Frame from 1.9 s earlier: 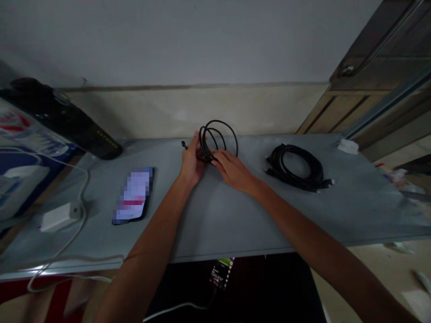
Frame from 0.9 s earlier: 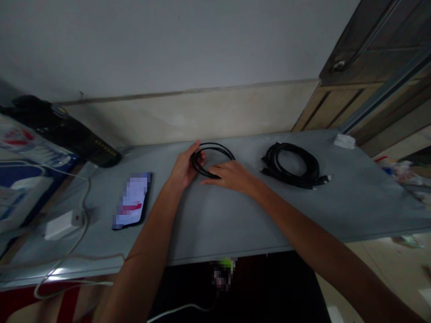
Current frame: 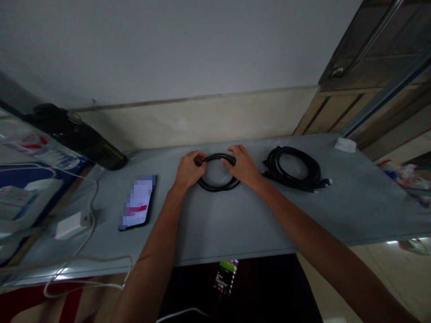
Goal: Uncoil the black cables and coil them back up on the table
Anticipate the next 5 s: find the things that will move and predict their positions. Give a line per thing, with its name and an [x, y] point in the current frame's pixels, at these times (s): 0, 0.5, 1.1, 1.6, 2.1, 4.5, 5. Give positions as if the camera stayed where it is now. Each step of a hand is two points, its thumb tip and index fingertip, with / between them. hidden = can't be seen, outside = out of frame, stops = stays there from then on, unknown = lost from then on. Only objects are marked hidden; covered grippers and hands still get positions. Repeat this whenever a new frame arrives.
black cable: [294, 167] [294, 167] [294, 167] [294, 167] [292, 167] hidden outside
left hand: [205, 164]/[207, 160] [214, 164]/[214, 165] [209, 150]/[208, 154] [198, 144]/[200, 151] [194, 145]/[200, 150] stops
right hand: [223, 159]/[226, 152] [225, 161]/[225, 162] [225, 150]/[233, 160] [235, 142]/[239, 156] [262, 147]/[265, 150] unknown

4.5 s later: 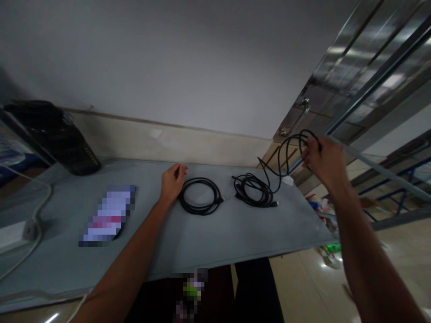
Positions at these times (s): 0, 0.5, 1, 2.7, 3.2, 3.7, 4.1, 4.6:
black cable: hidden [321, 124] [336, 120] [390, 173] [247, 232] [257, 233] [268, 235] [199, 250]
left hand: [185, 166]/[188, 171] [185, 165]/[189, 170] [277, 211]/[268, 189] outside [106, 246]/[112, 228] [40, 254]/[71, 225] [81, 257]/[97, 231] [178, 240]/[191, 228]

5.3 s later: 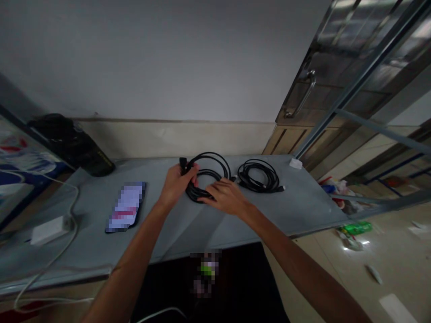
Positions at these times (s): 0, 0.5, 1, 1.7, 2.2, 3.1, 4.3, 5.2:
black cable: [259, 174] [259, 174] [259, 174] [259, 174] [259, 174] [257, 174] [297, 141] [189, 136]
left hand: [201, 167]/[196, 174] [193, 172]/[189, 162] [195, 177]/[198, 170] [189, 162]/[187, 165] [181, 159]/[185, 163] [187, 164]/[188, 165] [186, 163]/[189, 163] [198, 168]/[197, 165]
right hand: [198, 202]/[206, 195] [197, 188]/[210, 187] [200, 186]/[214, 192] [212, 172]/[222, 183] [217, 167]/[226, 180] [258, 177]/[261, 182] [316, 124]/[309, 142] [193, 130]/[203, 142]

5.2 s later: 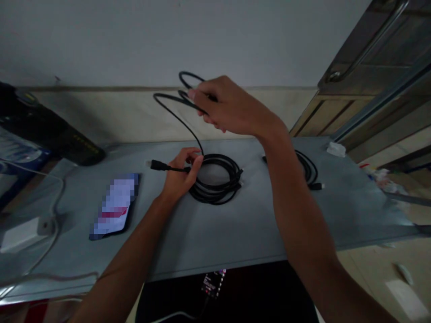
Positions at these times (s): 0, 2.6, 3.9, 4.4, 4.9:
black cable: [183, 108] [241, 102] [170, 148] [171, 141] [153, 134]
left hand: [202, 157]/[200, 152] [120, 137]/[138, 139] [150, 140]/[163, 134] [138, 137]/[146, 133] [105, 136]/[121, 146]
right hand: [187, 92]/[205, 115] outside unknown

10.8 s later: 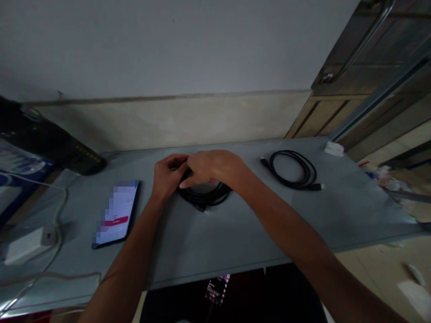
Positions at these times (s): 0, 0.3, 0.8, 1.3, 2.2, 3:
black cable: [293, 170] [293, 170] [293, 170] [308, 196] [195, 176] [261, 178]
left hand: [191, 162]/[190, 160] [184, 158]/[185, 154] [166, 151]/[168, 151] [169, 152]/[169, 151] [182, 166]/[192, 166] [173, 163]/[175, 153]
right hand: [185, 179]/[198, 173] [206, 154]/[219, 159] [263, 164]/[272, 161] [282, 199]/[286, 202] [194, 175]/[202, 170] [330, 141]/[313, 133]

